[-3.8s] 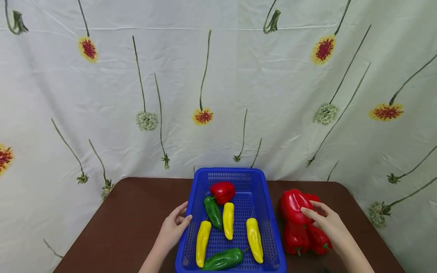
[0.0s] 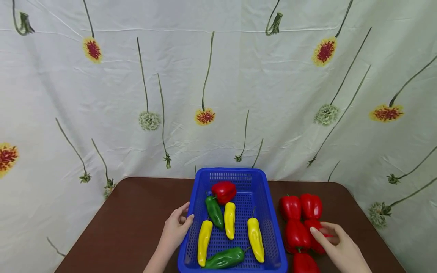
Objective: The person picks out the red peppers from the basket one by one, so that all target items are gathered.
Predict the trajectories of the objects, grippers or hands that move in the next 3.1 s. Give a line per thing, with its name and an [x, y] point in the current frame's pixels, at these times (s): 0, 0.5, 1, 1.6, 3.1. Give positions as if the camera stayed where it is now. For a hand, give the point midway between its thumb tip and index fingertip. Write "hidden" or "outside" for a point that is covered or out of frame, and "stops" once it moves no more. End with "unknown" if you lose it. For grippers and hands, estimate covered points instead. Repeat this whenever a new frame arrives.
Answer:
red bell pepper: [224, 192] [224, 192] [224, 192] [223, 192] [244, 177]
right hand: [306, 225] [253, 181] [226, 179] [220, 186] [242, 173]

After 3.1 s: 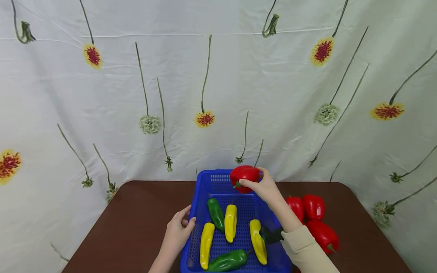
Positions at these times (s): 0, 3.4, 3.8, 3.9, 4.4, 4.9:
red bell pepper: [244, 178] [338, 267] [343, 265] stops
right hand: [243, 174] [342, 259] [333, 245] [333, 241] [329, 238] unknown

